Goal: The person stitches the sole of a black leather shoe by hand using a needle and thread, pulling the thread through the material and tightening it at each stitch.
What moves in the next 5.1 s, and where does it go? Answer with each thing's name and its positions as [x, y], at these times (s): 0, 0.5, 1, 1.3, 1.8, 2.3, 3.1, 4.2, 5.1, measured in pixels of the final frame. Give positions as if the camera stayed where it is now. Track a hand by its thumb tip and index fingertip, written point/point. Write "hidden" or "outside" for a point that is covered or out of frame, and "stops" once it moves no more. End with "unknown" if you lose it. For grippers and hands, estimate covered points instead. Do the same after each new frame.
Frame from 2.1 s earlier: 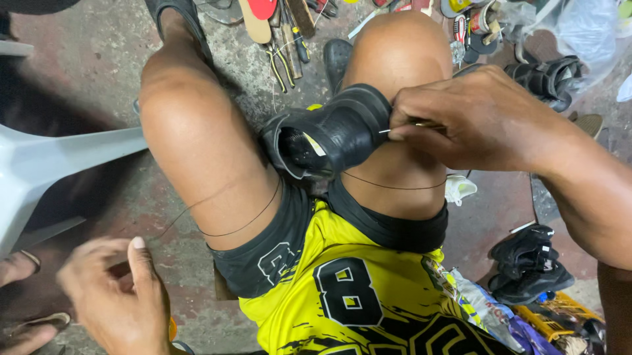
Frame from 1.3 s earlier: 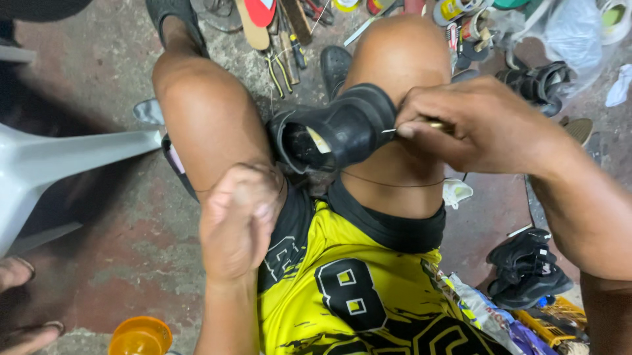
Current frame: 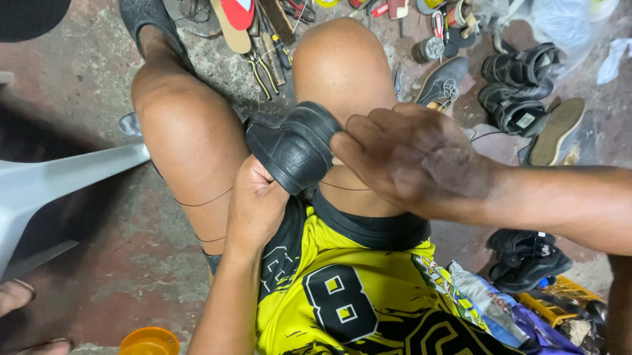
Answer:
black leather slip-on shoe: [293, 146] [289, 152] [290, 136] [299, 133] [298, 134] [303, 139] [302, 141] [289, 147] [312, 140]
stitching awl with hooked needle: [366, 132] [400, 109] [354, 156] [351, 154] [343, 146] [387, 172] hidden [345, 161] [378, 150]
black stitching thread: [346, 187] [362, 149] [345, 160] [343, 158] [338, 154] [344, 178] [371, 190] [235, 196] [215, 189]
left hand: [306, 168]/[312, 155] [260, 192]/[272, 171] [344, 166]/[333, 150] [338, 166]/[325, 158] [338, 164]/[327, 160] [272, 176]/[264, 145] [361, 197]/[292, 120] [155, 215]/[152, 253] [305, 160]/[311, 159]
right hand: [355, 163]/[355, 147] [368, 127]/[426, 114] [363, 171]/[396, 146] [360, 166]/[395, 144] [355, 163]/[395, 140] [354, 186]/[368, 174] unknown

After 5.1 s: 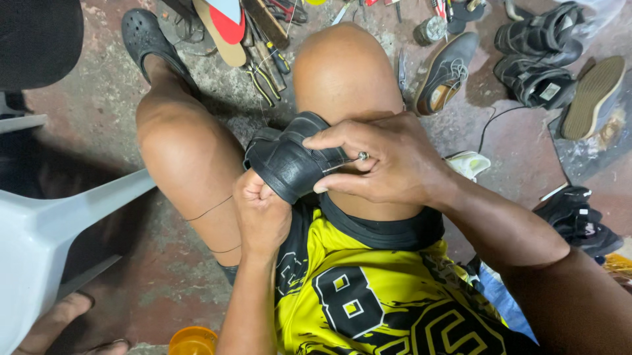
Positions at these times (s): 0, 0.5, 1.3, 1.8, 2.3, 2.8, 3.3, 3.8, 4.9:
black leather slip-on shoe: [291, 156] [292, 160] [284, 161] [269, 202] [288, 167] [288, 168] [284, 166] [280, 164] [272, 164]
stitching awl with hooked needle: [355, 159] [396, 143] hidden hidden hidden [415, 161] [328, 180] [321, 173] [320, 169]
black stitching thread: [209, 210] [347, 138] [334, 87] [197, 240] [358, 69] [358, 175] [330, 203] stops
left hand: [291, 174]/[296, 172] [286, 176]/[285, 168] [289, 181]/[292, 182] [279, 198]/[288, 206] [247, 198]/[271, 163] [282, 189]/[288, 170] [286, 190]/[290, 170] [271, 177]/[279, 158] [259, 193]/[272, 189]
right hand: [323, 189]/[310, 141] [365, 185]/[348, 92] [325, 176]/[344, 187] [226, 172]/[256, 165] [494, 35]/[487, 59] [403, 152]/[389, 146] [356, 182]/[327, 171] [368, 201]/[333, 172] [332, 168]/[346, 164]

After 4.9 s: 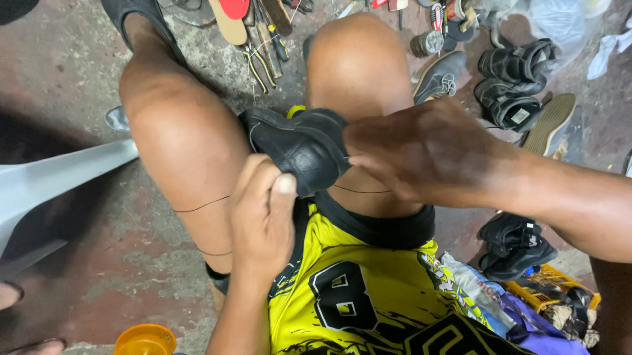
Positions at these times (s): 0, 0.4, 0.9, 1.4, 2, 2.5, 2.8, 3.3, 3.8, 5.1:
black leather slip-on shoe: [296, 148] [314, 146] [328, 146] [313, 158] [313, 148] [309, 157] [303, 154] [310, 137] [315, 143] [315, 143]
stitching awl with hooked needle: [349, 159] [407, 148] [427, 150] [369, 175] [384, 160] [396, 148] [431, 145] [422, 170] [415, 194] [405, 183]
black stitching thread: [360, 191] [225, 206] [261, 229] [225, 212] [220, 202] [375, 173] [375, 163] [372, 179] [367, 193] [374, 181]
left hand: [279, 177]/[290, 175] [204, 236]/[178, 223] [222, 237]/[243, 234] [315, 179]/[322, 172] [320, 177]/[317, 180] [312, 176]/[319, 169] [269, 188]/[268, 165] [356, 186]/[351, 178] [298, 200]/[292, 166] [295, 208]/[278, 175]
right hand: [361, 159]/[376, 157] [401, 157]/[404, 143] [416, 160]/[413, 150] [388, 186]/[384, 176] [399, 191]/[380, 168] [375, 166]/[425, 147] [399, 158]/[435, 144] [378, 188]/[405, 168] [386, 216]/[394, 207] [387, 190]/[365, 149]

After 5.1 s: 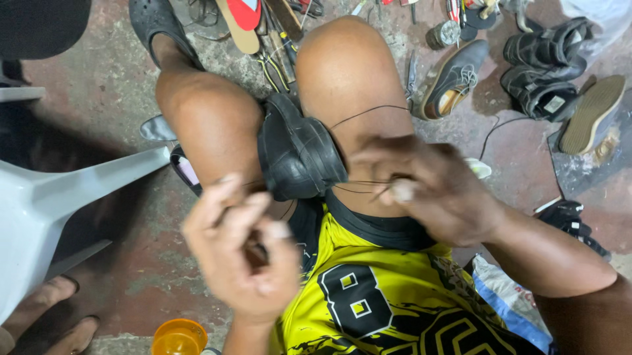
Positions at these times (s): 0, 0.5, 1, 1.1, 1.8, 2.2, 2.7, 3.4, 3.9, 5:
black leather slip-on shoe: [299, 151] [287, 154] [294, 155] [304, 155] [318, 157] [307, 142] [304, 146] [297, 156] [300, 157] [288, 153]
stitching awl with hooked needle: [393, 183] [337, 183] [362, 169] [374, 168] [381, 171] [401, 180] [399, 152] [499, 125] [393, 185] [330, 191]
black stitching thread: [355, 184] [285, 214] [260, 193] [232, 173] [385, 116] [373, 109] [363, 191] [414, 181] [397, 134] [433, 181]
left hand: [286, 213]/[264, 183] [249, 210]/[236, 244] [234, 206]/[220, 198] [291, 184]/[277, 169] [305, 171]/[315, 164] [321, 182]/[326, 169] [319, 186]/[319, 174] [310, 192]/[311, 172] [312, 195]/[318, 176] [307, 181]/[306, 177]
right hand: [376, 191]/[352, 152] [315, 204]/[309, 161] [330, 193]/[325, 149] [339, 194]/[336, 149] [343, 200]/[340, 148] [358, 205]/[362, 142] [384, 187]/[371, 106] [498, 109]/[481, 120] [373, 200]/[376, 174] [314, 188]/[331, 184]

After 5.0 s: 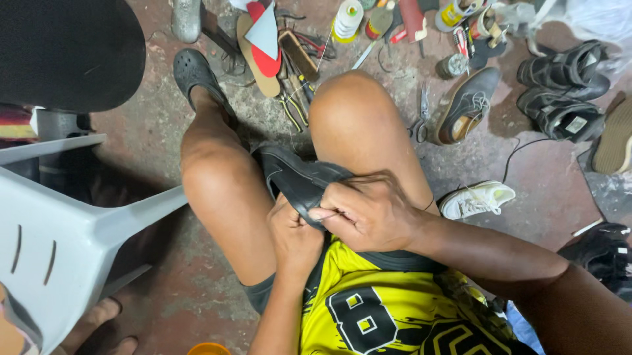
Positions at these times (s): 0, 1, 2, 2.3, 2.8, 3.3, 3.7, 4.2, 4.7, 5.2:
black leather slip-on shoe: [299, 179] [301, 178] [297, 171] [300, 169] [295, 163] [311, 166] [310, 163] [312, 165] [306, 178] [304, 177]
stitching awl with hooked needle: [334, 213] [411, 202] [346, 194] [347, 194] [379, 188] [412, 182] [417, 178] [415, 171] [365, 193] [370, 188]
black stitching thread: [428, 202] [362, 190] [346, 214] [346, 214] [346, 214] [346, 214] [389, 214] [281, 224] [374, 215] [364, 218]
left hand: [318, 203]/[318, 199] [299, 201]/[298, 175] [331, 211]/[309, 181] [339, 207]/[308, 175] [337, 204]/[304, 179] [219, 244]/[211, 245] [339, 201]/[329, 185] [246, 241]/[252, 244] [315, 200]/[317, 202] [323, 208]/[327, 202]
right hand: [319, 210]/[335, 206] [395, 197]/[379, 185] [385, 225]/[355, 189] [387, 217]/[360, 190] [354, 211]/[352, 196] [410, 189]/[407, 178] [417, 186]/[411, 172] [407, 180]/[407, 170] [376, 197]/[378, 193] [387, 214]/[364, 201]

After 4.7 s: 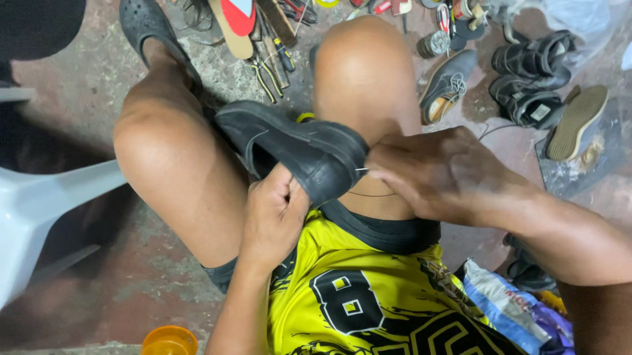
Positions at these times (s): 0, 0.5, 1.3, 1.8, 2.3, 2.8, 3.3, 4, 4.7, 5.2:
black leather slip-on shoe: [298, 150] [296, 149] [297, 151] [288, 148] [288, 148] [287, 142] [290, 142] [297, 141] [320, 156] [320, 165]
stitching awl with hooked needle: [365, 170] [372, 164] [382, 156] [366, 181] [381, 183] [398, 186] [372, 196] [384, 183] [396, 171] [410, 181]
black stitching thread: [370, 194] [358, 197] [375, 197] [351, 184] [329, 196] [340, 202] [343, 213] [364, 195] [392, 108] [298, 208]
left hand: [306, 176]/[308, 178] [314, 185]/[318, 179] [312, 185]/[321, 176] [264, 205]/[253, 184] [304, 200]/[297, 197] [326, 212]/[306, 163] [344, 214]/[313, 161] [354, 217]/[271, 149] [317, 188]/[311, 185] [278, 208]/[260, 239]
right hand: [378, 174]/[380, 170] [387, 193]/[365, 177] [373, 174]/[413, 147] [366, 191]/[398, 167] [344, 232]/[352, 186] [365, 206]/[367, 193] [354, 214]/[358, 202] [412, 163]/[401, 140] [355, 213]/[353, 151] [364, 209]/[370, 163]

